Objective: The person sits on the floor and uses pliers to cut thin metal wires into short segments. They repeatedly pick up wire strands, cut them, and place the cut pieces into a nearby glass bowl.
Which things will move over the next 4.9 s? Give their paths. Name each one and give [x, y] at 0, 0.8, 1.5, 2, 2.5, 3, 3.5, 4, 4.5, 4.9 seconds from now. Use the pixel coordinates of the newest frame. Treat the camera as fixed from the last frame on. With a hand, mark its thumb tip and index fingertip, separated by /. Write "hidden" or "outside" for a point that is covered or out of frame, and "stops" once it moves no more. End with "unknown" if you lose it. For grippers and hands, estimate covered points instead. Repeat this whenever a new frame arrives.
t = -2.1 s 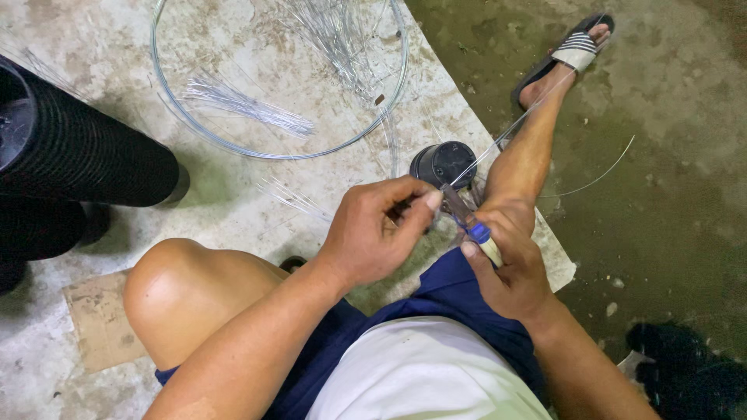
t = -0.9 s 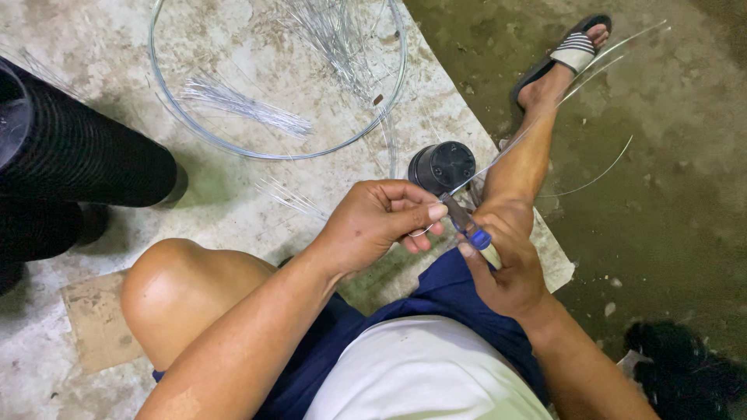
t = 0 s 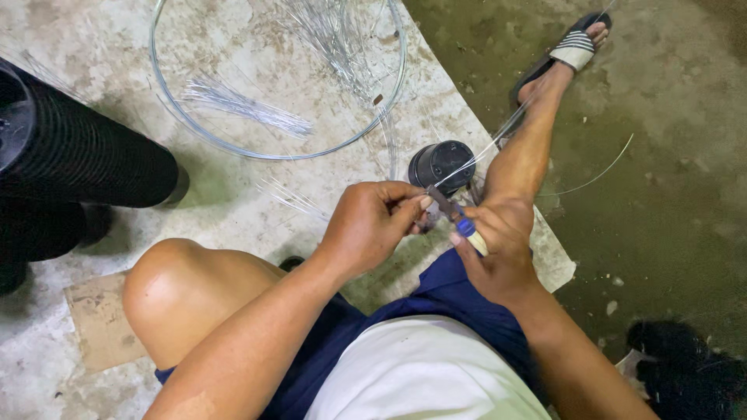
left hand: [427, 203]/[431, 208] [414, 214]/[426, 178] [417, 209]/[419, 183] [426, 208]/[429, 194] [427, 206]/[430, 197] [430, 202]/[436, 206] [428, 200]/[442, 208] [425, 195]/[440, 208] stops
right hand: [457, 235]/[459, 225] [465, 249]/[452, 241] [456, 245]/[464, 227] [462, 247]/[464, 236] [459, 248]/[454, 236] [460, 245]/[463, 233] [459, 250]/[453, 236] [458, 243]/[459, 228] [458, 242]/[458, 228] [457, 245]/[453, 234]

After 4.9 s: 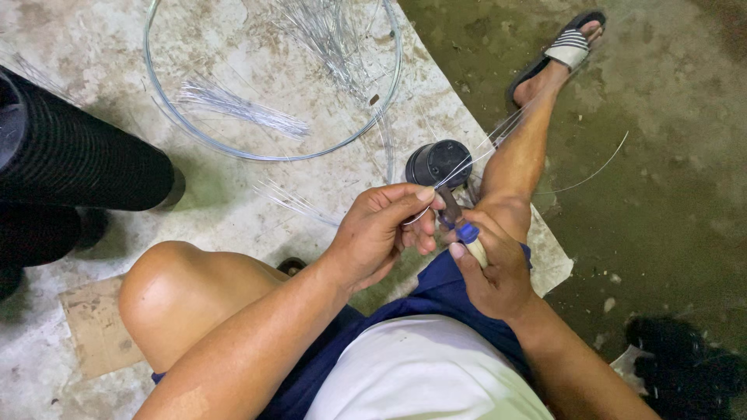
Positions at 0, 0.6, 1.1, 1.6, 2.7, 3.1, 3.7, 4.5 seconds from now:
long wire strands with hooked end: [491, 142] [491, 148] [514, 155] [509, 159] [491, 145] [480, 139] stops
left hand: [422, 193]/[439, 207] [423, 197]/[437, 210] [426, 196]/[440, 219] [432, 204]/[428, 190] [423, 196]/[422, 201] [421, 193]/[422, 201] [422, 193]/[425, 200] [421, 192]/[417, 201]
right hand: [456, 243]/[452, 233] [458, 238]/[462, 226] [457, 236]/[464, 221] [458, 238]/[462, 225] [455, 238]/[452, 223] [452, 240]/[447, 230] stops

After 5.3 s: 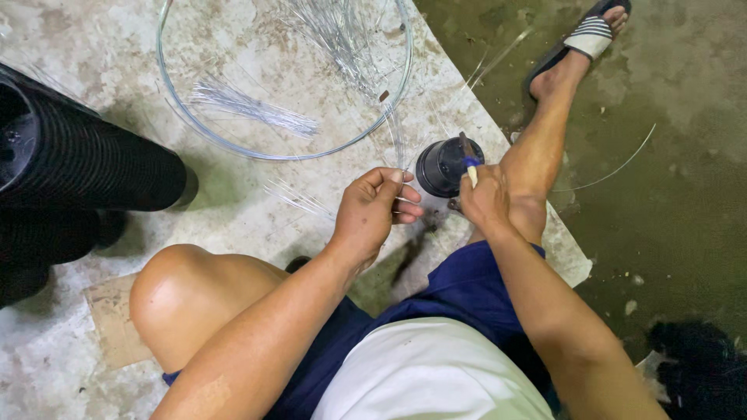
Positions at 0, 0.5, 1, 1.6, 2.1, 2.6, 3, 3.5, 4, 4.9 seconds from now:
pliers with blue and cream handles: [470, 161] [464, 158] [464, 158] [464, 158] [464, 158] [464, 158] [464, 158] [464, 158] [462, 169] [465, 182]
long wire strands with hooked end: [449, 111] [442, 99] [453, 114] [453, 116] [407, 127] [404, 154] [418, 181] [467, 133] [466, 131] [463, 122]
left hand: [397, 175]/[411, 179] [407, 178]/[409, 170] [416, 189]/[418, 172] [419, 193]/[424, 187] [414, 182]/[417, 178] [410, 177]/[415, 183] [420, 187]/[427, 189] [434, 210]/[435, 204] [428, 198]/[426, 190] [408, 185]/[406, 174]
right hand: [466, 176]/[474, 173] [443, 166]/[449, 157] [422, 194]/[417, 193] [439, 196]/[436, 202] [419, 216]/[422, 211] [418, 220]/[422, 216] [420, 218]/[428, 216] [451, 177]/[443, 181] [482, 142]/[462, 139] [457, 198]/[459, 196]

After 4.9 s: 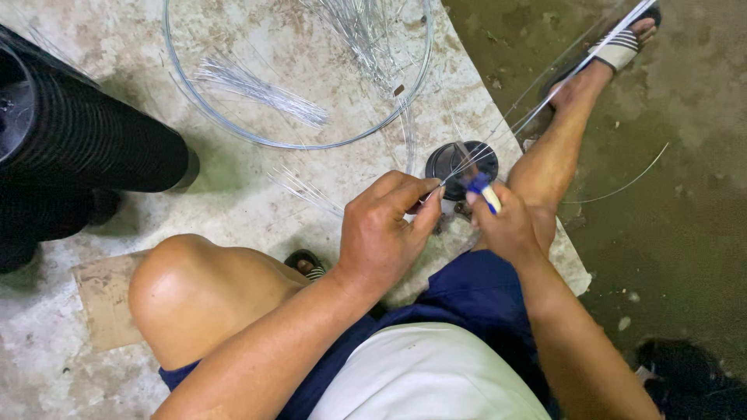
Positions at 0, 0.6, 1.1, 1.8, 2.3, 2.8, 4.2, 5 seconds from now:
pliers with blue and cream handles: [477, 183] [481, 225] [480, 228] [482, 230] [482, 184] [481, 159] stops
long wire strands with hooked end: [508, 134] [520, 149] [510, 150] [505, 142] [492, 130] [490, 129] [416, 124] hidden
left hand: [437, 196]/[435, 184] [446, 205]/[442, 197] [443, 208]/[442, 202] [440, 209]/[439, 205] [443, 203]/[444, 206] [438, 204]/[436, 212] [421, 193]/[399, 162] [325, 107]/[303, 82]
right hand: [470, 201]/[472, 198] [476, 246]/[474, 233] [475, 245]/[481, 227] [478, 247]/[482, 230] [476, 197]/[482, 204] [465, 185]/[483, 173] [416, 147]/[416, 150] [398, 227]/[395, 226]

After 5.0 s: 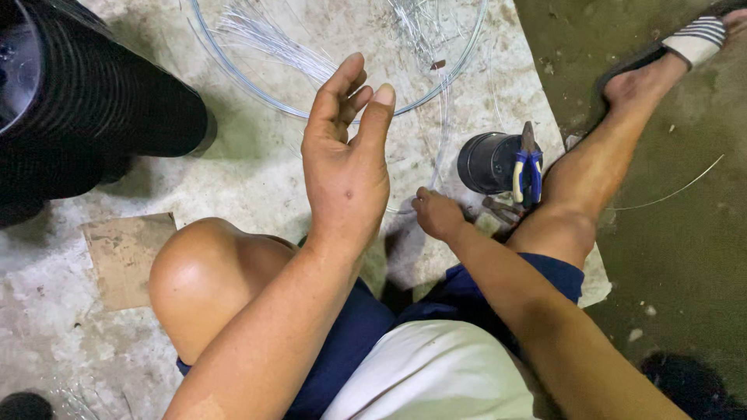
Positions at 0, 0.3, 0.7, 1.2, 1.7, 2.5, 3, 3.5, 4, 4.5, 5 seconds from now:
long wire strands with hooked end: hidden hidden hidden hidden [594, 78] [612, 99] [591, 115] [564, 135] [527, 162] [521, 166] [511, 161]
left hand: [388, 96]/[361, 58] [400, 108]/[384, 75] [435, 124]/[427, 94] [439, 137]/[433, 110] [463, 165]/[456, 185] [407, 126]/[415, 103] [384, 95]/[405, 78] [404, 87]/[418, 71] [498, 178]/[508, 165] [499, 191]/[509, 175] [497, 180]/[503, 168]
right hand: [422, 211]/[419, 209] [419, 222]/[418, 221] [412, 219]/[412, 219] [411, 223]/[412, 220] [497, 185]/[510, 181] [564, 181]/[575, 154] [518, 221]/[520, 195] [453, 247]/[442, 226] [533, 172]/[556, 147] [526, 163]/[536, 150] [518, 162]/[532, 148]

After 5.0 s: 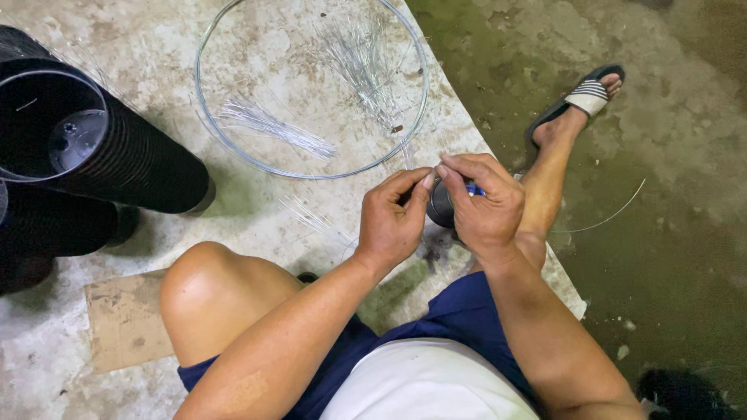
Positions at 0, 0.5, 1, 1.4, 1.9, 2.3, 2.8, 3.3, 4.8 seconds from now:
long wire strands with hooked end: [437, 168] [387, 216] [403, 250] [405, 261] [411, 269] [413, 270] [434, 225] [442, 220] [445, 219]
left hand: [430, 181]/[434, 175] [371, 141]/[385, 136] [368, 143]/[378, 138] [347, 126]/[353, 122] [325, 112]/[334, 132] [322, 109]/[329, 128] [352, 126]/[323, 115] [438, 227]/[434, 210] [443, 214]/[442, 213]
right hand: [441, 168]/[446, 156] [389, 224]/[385, 210] [390, 225]/[386, 230] [399, 245]/[396, 251] [412, 256]/[407, 266] [412, 258]/[410, 270] [438, 234]/[435, 238] [453, 227]/[454, 227] [453, 226]/[450, 229]

